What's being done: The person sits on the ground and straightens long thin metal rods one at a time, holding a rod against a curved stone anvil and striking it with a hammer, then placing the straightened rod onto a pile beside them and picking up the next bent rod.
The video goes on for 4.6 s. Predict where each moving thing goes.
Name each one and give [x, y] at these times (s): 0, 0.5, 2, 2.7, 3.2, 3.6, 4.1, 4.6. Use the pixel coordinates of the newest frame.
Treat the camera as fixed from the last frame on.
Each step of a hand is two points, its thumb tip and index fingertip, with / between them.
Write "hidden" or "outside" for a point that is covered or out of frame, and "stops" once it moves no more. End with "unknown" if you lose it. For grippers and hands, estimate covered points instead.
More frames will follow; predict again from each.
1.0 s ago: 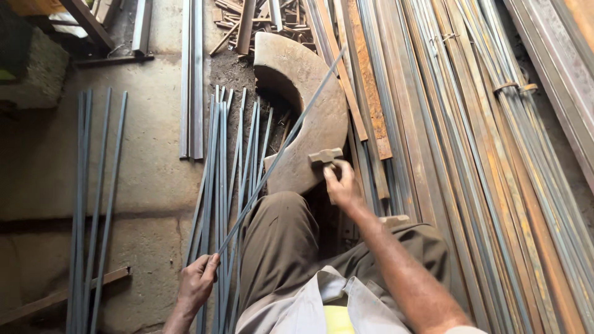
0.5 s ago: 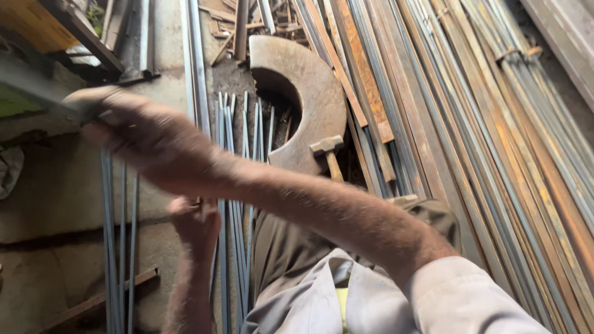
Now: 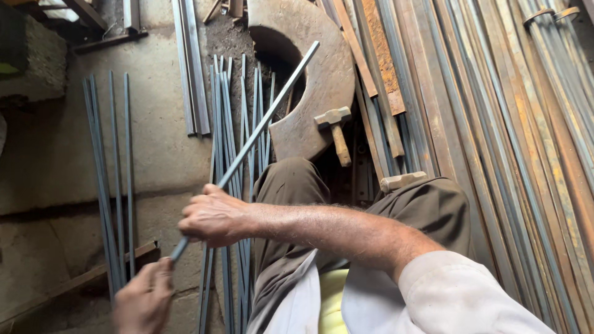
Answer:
long thin blue-grey metal rod: [243, 153] [251, 209] [249, 203] [298, 100] [367, 103] [422, 89] [424, 92] [403, 98]
wooden-handled hammer: [335, 127] [333, 124] [325, 100] [337, 116] stops
left hand: [166, 261]/[164, 267] [201, 283]/[206, 291] [198, 277]/[183, 296] [241, 189]/[238, 188] [364, 110]/[370, 113] [405, 69]/[418, 75] [404, 66]/[423, 71] [397, 72]/[405, 82]
right hand: [191, 235]/[200, 236] [331, 148]/[344, 136] [326, 130]/[330, 135] [340, 198]/[343, 188] [378, 179]/[359, 193] [457, 131]/[416, 130] [464, 127]/[425, 135] [428, 144]/[398, 151]

